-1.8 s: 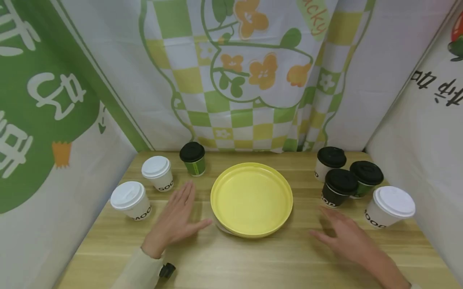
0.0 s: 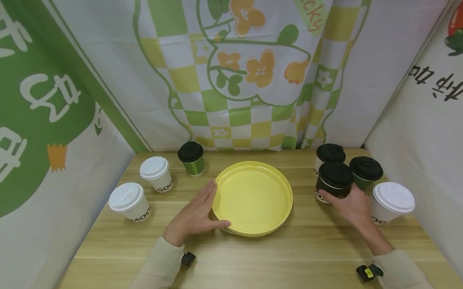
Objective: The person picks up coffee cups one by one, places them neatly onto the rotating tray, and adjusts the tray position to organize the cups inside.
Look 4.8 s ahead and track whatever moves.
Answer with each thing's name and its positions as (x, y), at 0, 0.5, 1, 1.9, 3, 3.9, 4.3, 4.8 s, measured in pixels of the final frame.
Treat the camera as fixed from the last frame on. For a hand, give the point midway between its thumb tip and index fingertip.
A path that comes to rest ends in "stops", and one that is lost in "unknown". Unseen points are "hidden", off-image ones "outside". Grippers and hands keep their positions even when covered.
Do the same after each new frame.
black cup with black lid: (333, 181) (309, 175) (271, 179) (227, 192) (225, 194) (224, 191) (223, 186) (226, 178)
right hand: (321, 185) (297, 179) (259, 185) (218, 196) (219, 198) (294, 180) (311, 181) (316, 172)

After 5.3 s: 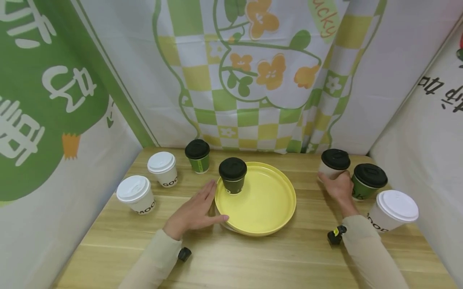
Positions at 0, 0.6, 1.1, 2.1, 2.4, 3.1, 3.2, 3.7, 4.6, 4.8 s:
black cup with black lid: (233, 175) (236, 171) (237, 171) (237, 168) (237, 168) (237, 168) (237, 168) (237, 168) (240, 167) (242, 166)
white cup with black lid: (333, 165) (329, 161) (305, 163) (238, 192) (231, 193) (231, 193) (231, 193) (230, 194) (229, 191) (228, 188)
right hand: (322, 170) (317, 166) (292, 168) (231, 196) (224, 197) (222, 195) (222, 195) (230, 199) (286, 203) (302, 209)

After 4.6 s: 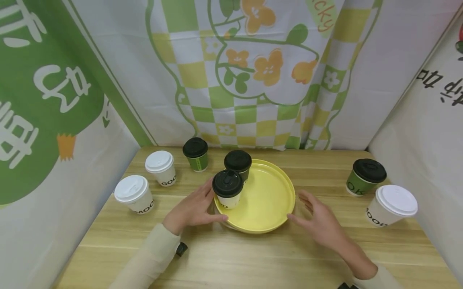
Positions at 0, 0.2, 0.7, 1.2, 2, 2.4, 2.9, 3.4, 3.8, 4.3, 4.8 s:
black cup with black lid: (238, 165) (241, 164) (250, 163) (258, 164) stops
white cup with black lid: (228, 189) (227, 186) (228, 177) (232, 171) stops
white cup with white lid: (391, 206) (391, 206) (391, 206) (391, 206) (390, 205) (381, 201) (351, 192) (306, 186) (272, 186) (242, 191) (233, 193)
left hand: (218, 195) (216, 193) (208, 189) (214, 196) (215, 198) unknown
right hand: (285, 200) (302, 206) (347, 222) (384, 220) (373, 206) (363, 203) (334, 197) (291, 188) (260, 191) (232, 194) (224, 195)

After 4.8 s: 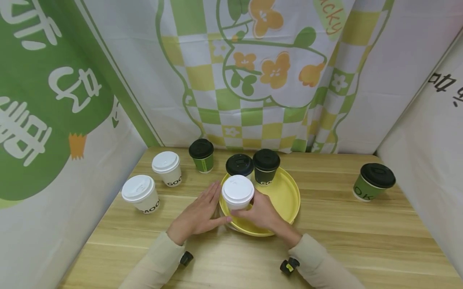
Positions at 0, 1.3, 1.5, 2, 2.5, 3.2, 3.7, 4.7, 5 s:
black cup with black lid: (266, 166) (266, 166) (270, 167) (275, 169) (276, 170) (279, 173) stops
white cup with black lid: (239, 167) (239, 167) (243, 167) (249, 167) (250, 167) (253, 167) stops
white cup with white lid: (238, 195) (235, 194) (234, 191) (233, 186) (233, 185) (234, 182) (234, 180) stops
large green cup with black lid: (374, 181) (374, 181) (374, 181) (374, 181) (374, 181) (374, 181) (373, 180) (349, 179) (330, 180)
right hand: (229, 197) (241, 198) (254, 198) (312, 202) (363, 203) (357, 193) (354, 188) (333, 186) (315, 187)

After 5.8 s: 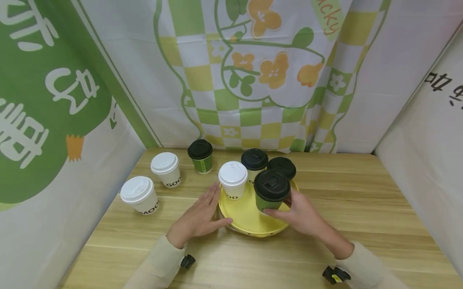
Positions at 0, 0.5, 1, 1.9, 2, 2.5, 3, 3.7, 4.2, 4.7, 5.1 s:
black cup with black lid: (281, 170) (281, 170) (281, 170) (281, 170) (281, 170) (281, 170) (281, 170) (281, 170) (282, 176) (283, 178) (285, 181)
large green cup with black lid: (271, 191) (249, 201) (243, 206) (241, 204) (242, 204) (241, 204) (241, 204) (241, 204) (241, 204) (239, 202) (236, 199)
right hand: (258, 198) (240, 206) (234, 210) (232, 208) (232, 208) (250, 203) (283, 197) (285, 191) (284, 192) (283, 194) (281, 197)

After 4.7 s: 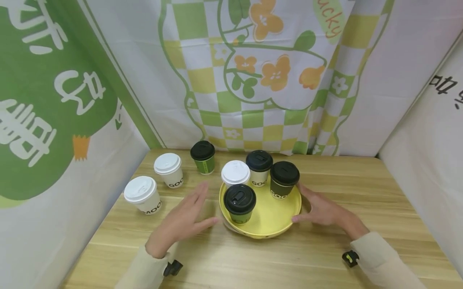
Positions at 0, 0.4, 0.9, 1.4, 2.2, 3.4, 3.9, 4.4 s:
black cup with black lid: (284, 179) (286, 182) (287, 186) (288, 192) (287, 197) (281, 205) stops
white cup with black lid: (259, 168) (262, 168) (267, 169) (273, 171) (278, 172) (284, 177) stops
white cup with white lid: (236, 175) (238, 172) (241, 169) (246, 169) (251, 168) (261, 167) stops
large green cup with black lid: (240, 203) (237, 200) (234, 196) (233, 190) (233, 186) (237, 177) stops
white cup with white lid: (143, 195) (143, 195) (143, 195) (143, 195) (143, 195) (191, 198) (233, 200) (248, 200)
left hand: (207, 199) (179, 212) (129, 212) (136, 196) (144, 192) (190, 195) (231, 197) (245, 196)
right hand: (284, 196) (283, 198) (281, 203) (283, 205) (284, 199) (289, 205) (289, 196) (286, 199)

